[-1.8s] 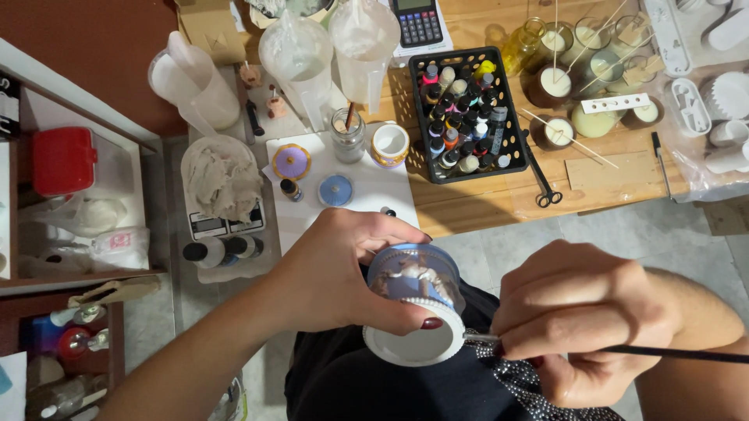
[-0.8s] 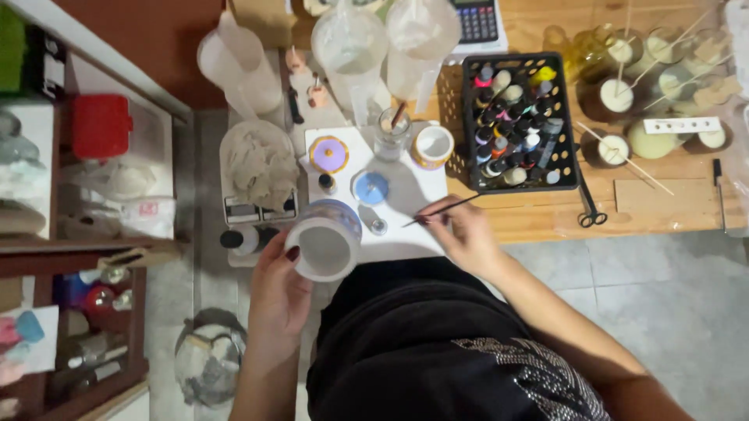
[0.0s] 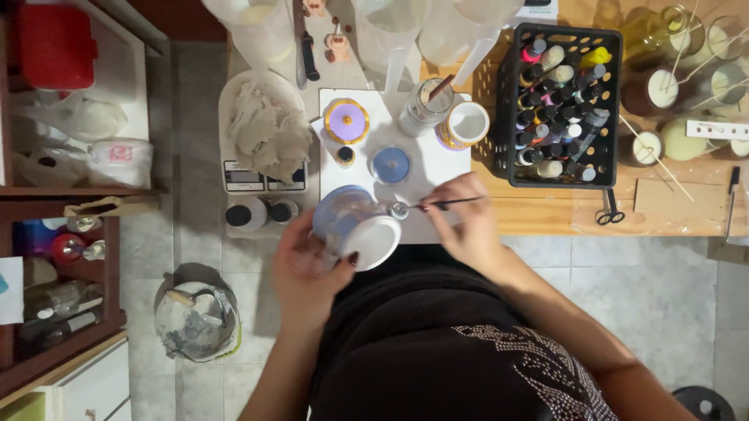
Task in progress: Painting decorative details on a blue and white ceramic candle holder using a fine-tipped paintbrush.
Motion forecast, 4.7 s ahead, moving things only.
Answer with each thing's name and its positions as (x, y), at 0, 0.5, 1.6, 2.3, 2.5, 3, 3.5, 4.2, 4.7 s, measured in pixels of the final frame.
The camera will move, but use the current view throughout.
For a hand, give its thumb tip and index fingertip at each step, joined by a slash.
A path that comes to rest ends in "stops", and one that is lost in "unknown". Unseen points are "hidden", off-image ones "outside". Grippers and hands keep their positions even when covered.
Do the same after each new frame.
blue and white ceramic candle holder: (356, 227) (482, 234) (638, 294) (634, 293) (634, 290) (628, 286) (625, 290) (626, 288) (523, 235)
fine-tipped black paintbrush: (447, 202) (721, 326) outside outside outside outside outside outside outside
left hand: (349, 262)/(318, 212) (480, 297)/(449, 249) (630, 384)/(670, 369) (626, 384)/(660, 366) (613, 386)/(642, 361) (603, 384)/(644, 366) (617, 381)/(648, 370) (612, 382)/(642, 367) (517, 310)/(547, 313)
right hand: (427, 205)/(428, 200) (691, 314)/(676, 303) (624, 359)/(667, 379) (614, 359)/(653, 374) (613, 356)/(652, 372) (632, 346)/(669, 365) (640, 338)/(673, 353) (650, 333)/(689, 353) (685, 295)/(694, 291)

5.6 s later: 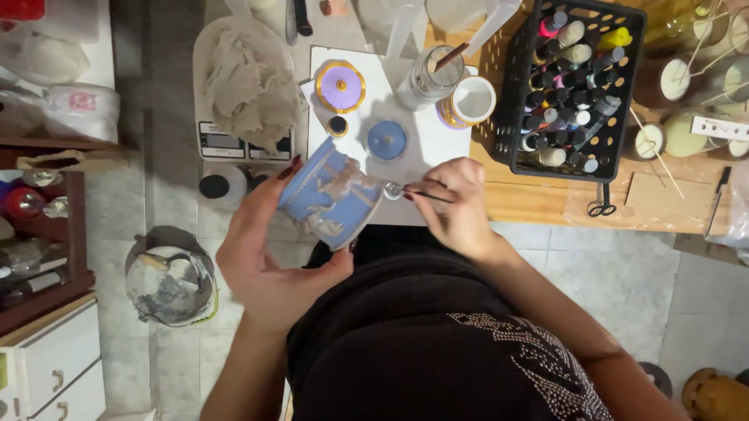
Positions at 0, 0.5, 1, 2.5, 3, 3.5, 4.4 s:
blue and white ceramic candle holder: (331, 194) (504, 220) (696, 317) (693, 315) (638, 268) (588, 253) (587, 253)
fine-tipped black paintbrush: (425, 194) outside outside outside outside outside outside
left hand: (343, 241)/(283, 176) (494, 286)/(505, 305) (608, 393)/outside (613, 400)/outside (574, 338)/(627, 242) (547, 317)/(569, 190) (541, 316)/(565, 190)
right hand: (410, 199)/(411, 189) (740, 349)/(718, 328) (709, 384)/(747, 409) (674, 377)/(703, 395) outside outside outside

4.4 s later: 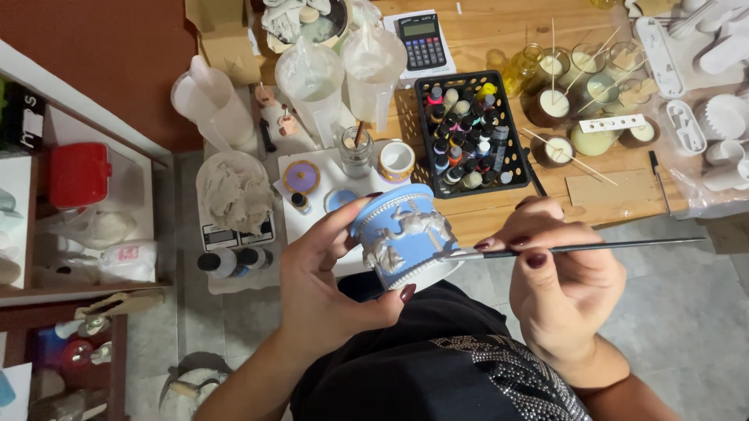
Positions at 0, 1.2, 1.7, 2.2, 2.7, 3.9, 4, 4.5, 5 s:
fine-tipped black paintbrush: (576, 248) (534, 254) (536, 267) (611, 287) (594, 304) (589, 296) (586, 304) (586, 302) (574, 330)
left hand: (402, 292)/(369, 202) (396, 296)/(367, 203) (394, 295)/(365, 203) (404, 285)/(364, 202) (399, 269)/(362, 208) (402, 271)/(363, 210) stops
right hand: (527, 260)/(521, 252) (518, 268)/(510, 256) (512, 278)/(513, 267) (582, 297)/(579, 277) (522, 293)/(525, 278) (519, 283)/(536, 263) (521, 286)/(538, 265) (520, 286)/(535, 260) (500, 310)/(499, 291)

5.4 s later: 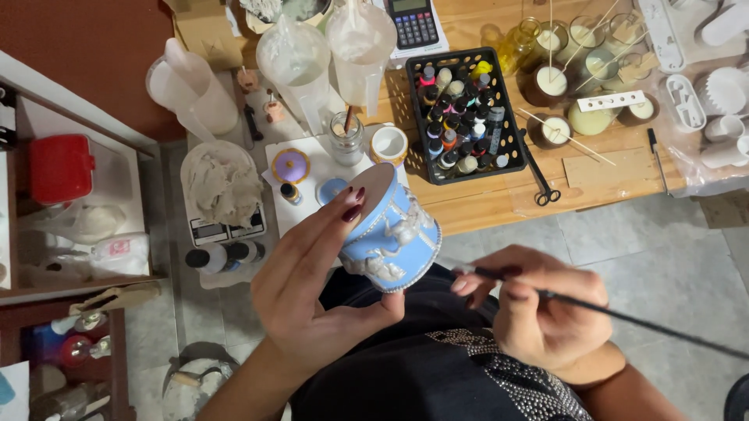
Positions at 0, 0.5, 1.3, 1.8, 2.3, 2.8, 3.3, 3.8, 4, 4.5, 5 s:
blue and white ceramic candle holder: (386, 229) (388, 232) (388, 233) (407, 284) (296, 278) (307, 287) (322, 261) (367, 233) (378, 238) (388, 241) (389, 244)
fine-tipped black paintbrush: (594, 308) (597, 285) (620, 288) (663, 269) (379, 222) (358, 245) (447, 191) (593, 284) (587, 317) (580, 325) (581, 330)
left hand: (395, 272)/(348, 209) (393, 275)/(345, 206) (393, 279)/(346, 209) (401, 342)/(353, 264) (271, 293)/(266, 261) (279, 287)/(282, 271) (297, 253)/(308, 228) (359, 190)/(375, 185) (383, 203)/(403, 208) (401, 208)/(409, 213) (404, 213)/(410, 216)
right hand: (518, 287)/(525, 258) (524, 277)/(536, 250) (571, 288)/(585, 257) (654, 266)/(660, 259) (368, 232)/(366, 226) (352, 250)/(351, 245) (422, 200)/(422, 195) (542, 270)/(541, 260) (528, 285)/(539, 283) (521, 292)/(534, 294) (520, 297)/(530, 299)

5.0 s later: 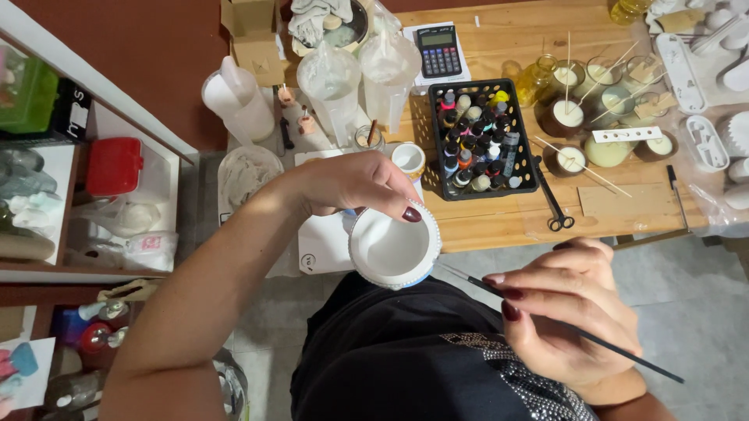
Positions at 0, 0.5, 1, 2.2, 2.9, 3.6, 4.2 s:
fine-tipped black paintbrush: (561, 322) (561, 316) (554, 327) (551, 315) (541, 318) (547, 310) (549, 300)
left hand: (410, 216)/(417, 222) (410, 218)/(417, 223) (410, 213)/(415, 220) (405, 203)/(406, 215) (406, 198)/(406, 212) (406, 206)/(409, 215) (400, 212)/(412, 213)
right hand: (508, 292)/(515, 291) (510, 287)/(519, 285) (505, 298)/(512, 295) (502, 286)/(512, 283) (494, 292)/(502, 287) (500, 282)/(507, 279) (504, 275)/(513, 271)

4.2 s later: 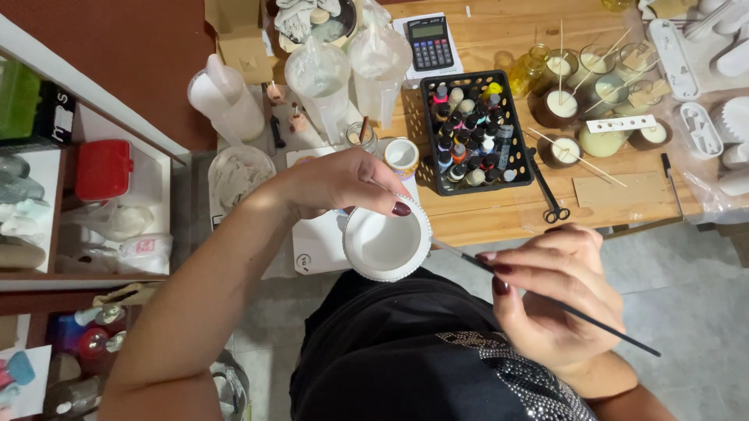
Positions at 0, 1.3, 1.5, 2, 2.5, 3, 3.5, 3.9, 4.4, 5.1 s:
blue and white ceramic candle holder: (387, 237) (382, 216) (366, 239) (366, 233) (373, 233) (375, 231) (373, 228) (373, 229) (371, 228) (360, 217)
fine-tipped black paintbrush: (545, 296) (652, 263) (634, 279) (608, 269) (592, 260) (587, 268) (582, 277) (582, 279) (582, 278) (506, 229)
left hand: (394, 209)/(407, 209) (380, 278)/(375, 253) (351, 298)/(352, 302) (352, 295)/(347, 304) (356, 287)/(352, 301) (356, 285)/(352, 299) (356, 284)/(352, 298) (356, 285)/(352, 296) (358, 283)/(351, 296) (337, 269)/(331, 272)
right hand: (499, 271)/(509, 267) (627, 253)/(628, 250) (596, 271)/(598, 267) (539, 252)/(553, 250) (523, 252)/(534, 245) (516, 257)/(529, 250) (510, 268)/(525, 259) (509, 270)/(523, 261) (507, 269)/(523, 261) (505, 233)/(498, 234)

